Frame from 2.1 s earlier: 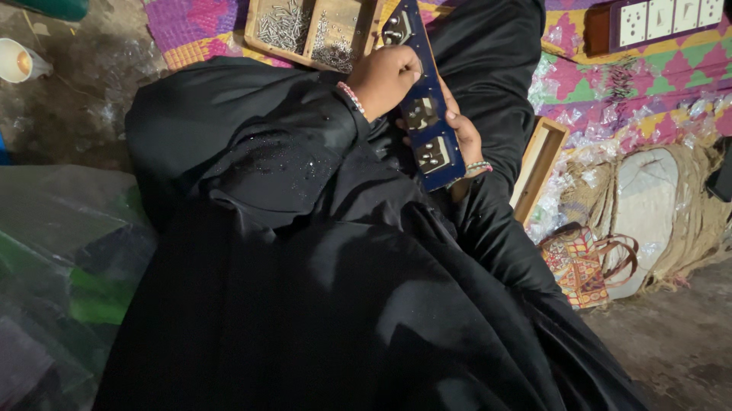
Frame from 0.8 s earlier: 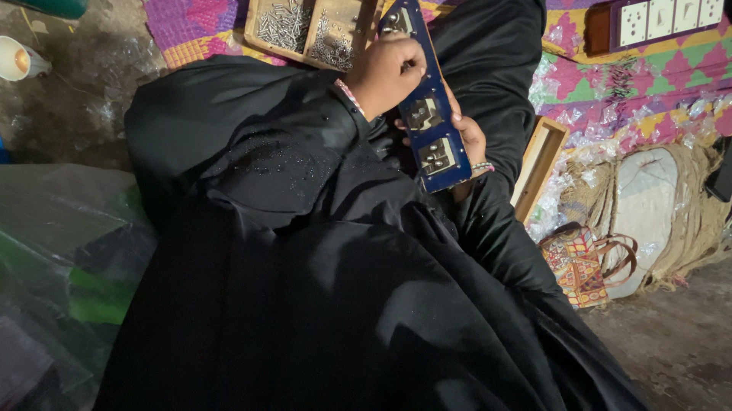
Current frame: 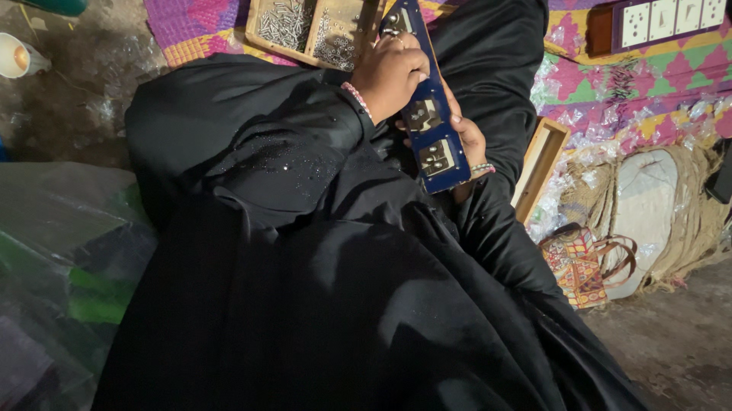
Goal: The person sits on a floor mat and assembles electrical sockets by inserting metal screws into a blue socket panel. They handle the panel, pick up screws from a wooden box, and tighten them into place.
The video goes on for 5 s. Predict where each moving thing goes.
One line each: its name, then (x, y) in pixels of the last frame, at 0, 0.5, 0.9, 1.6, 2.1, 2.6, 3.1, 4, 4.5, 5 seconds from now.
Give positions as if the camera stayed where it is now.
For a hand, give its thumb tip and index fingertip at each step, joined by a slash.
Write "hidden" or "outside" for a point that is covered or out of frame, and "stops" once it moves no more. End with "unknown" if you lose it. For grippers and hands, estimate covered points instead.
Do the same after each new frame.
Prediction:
right hand: (453, 117)/(413, 104) (452, 116)/(419, 100) (452, 114)/(418, 102) (450, 112)/(410, 101) (449, 115)/(412, 102) (449, 120)/(425, 84) (450, 118)/(424, 88) (449, 118)/(412, 104) (448, 121)/(426, 78) (448, 118)/(428, 80)

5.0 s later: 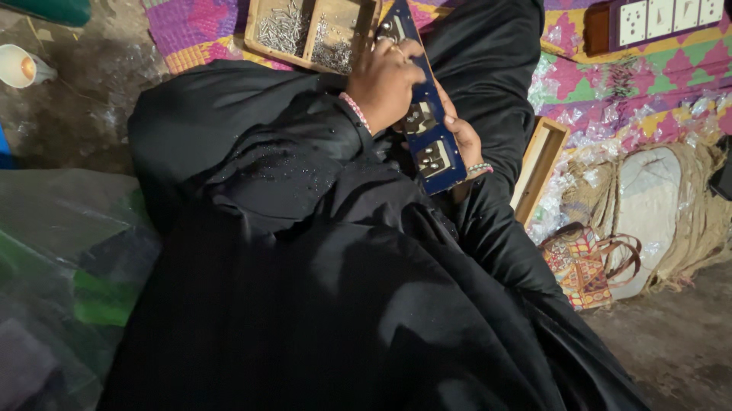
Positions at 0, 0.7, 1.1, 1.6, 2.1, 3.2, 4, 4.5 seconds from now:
left hand: (409, 78)/(419, 84) (415, 83)/(423, 90) (410, 75)/(417, 78) (351, 30)/(354, 30) (354, 47)/(353, 49) (416, 85)/(412, 83) (414, 84)/(408, 83) (416, 86)/(416, 85)

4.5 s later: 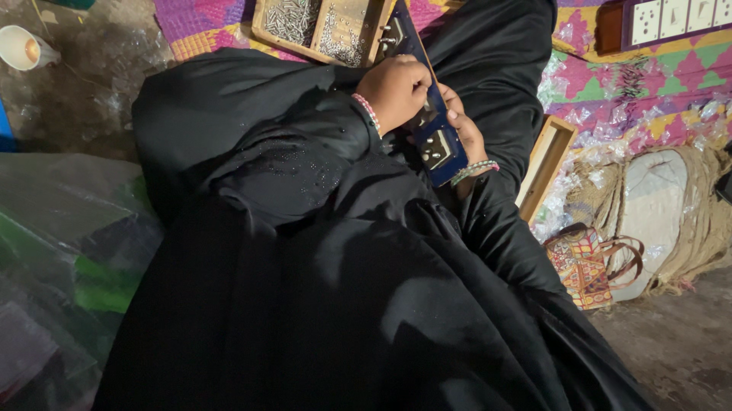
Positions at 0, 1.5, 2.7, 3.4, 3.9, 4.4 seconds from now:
blue socket panel: (423, 94) (425, 99) (430, 101) (418, 80) stops
left hand: (424, 85)/(424, 84) (419, 88)/(426, 90) (372, 62)/(370, 58) (405, 64)/(400, 63) (423, 96)/(418, 92) (426, 95)/(422, 92)

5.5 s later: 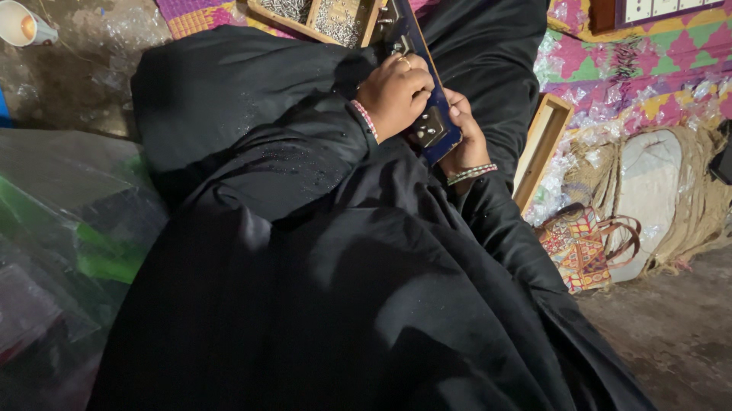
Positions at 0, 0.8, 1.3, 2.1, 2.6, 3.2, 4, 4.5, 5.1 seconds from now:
left hand: (428, 92)/(425, 90) (428, 86)/(424, 88) (427, 87)/(422, 86) (428, 91)/(423, 89) (423, 91)/(421, 90) (345, 29)/(345, 26) (359, 21)/(358, 19) (429, 87)/(424, 87) (430, 86)/(424, 86)

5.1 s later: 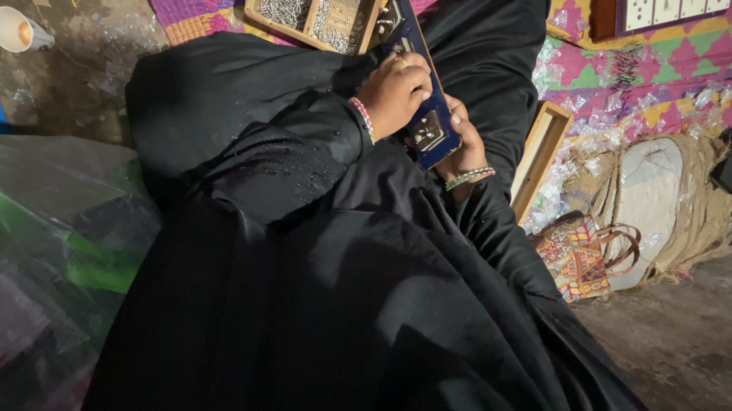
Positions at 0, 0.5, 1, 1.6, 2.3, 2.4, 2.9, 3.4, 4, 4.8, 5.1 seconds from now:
left hand: (428, 92)/(422, 91) (425, 90)/(422, 91) (428, 95)/(423, 94) (415, 92)/(423, 94) (415, 95)/(424, 95) (415, 99)/(426, 100) (413, 89)/(419, 95) (351, 30)/(349, 26) (359, 40)/(353, 36) (409, 100)/(406, 96) (410, 98)/(407, 95)
right hand: (455, 115)/(435, 96) (454, 116)/(435, 94) (453, 115)/(433, 94) (452, 115)/(432, 95) (452, 116)/(432, 97) (452, 116)/(433, 95) (455, 112)/(434, 91) (472, 111)/(439, 82) (431, 130)/(423, 92) stops

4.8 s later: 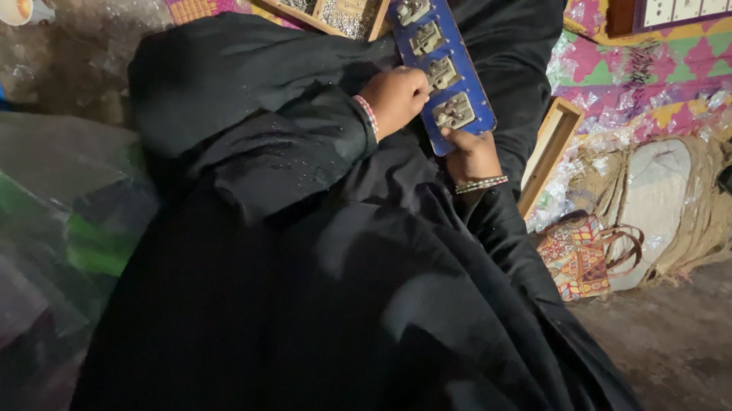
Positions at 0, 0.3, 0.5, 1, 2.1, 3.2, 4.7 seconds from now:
left hand: (426, 95)/(423, 90) (428, 93)/(424, 90) (427, 96)/(423, 96) (428, 94)/(423, 93) (424, 92)/(421, 86) (427, 94)/(412, 87) (409, 82)/(418, 68)
right hand: (444, 131)/(448, 98) (449, 133)/(450, 97) (450, 133)/(451, 97) (451, 134)/(451, 96) (450, 134)/(452, 96) (450, 133)/(451, 95) (489, 97)/(443, 77)

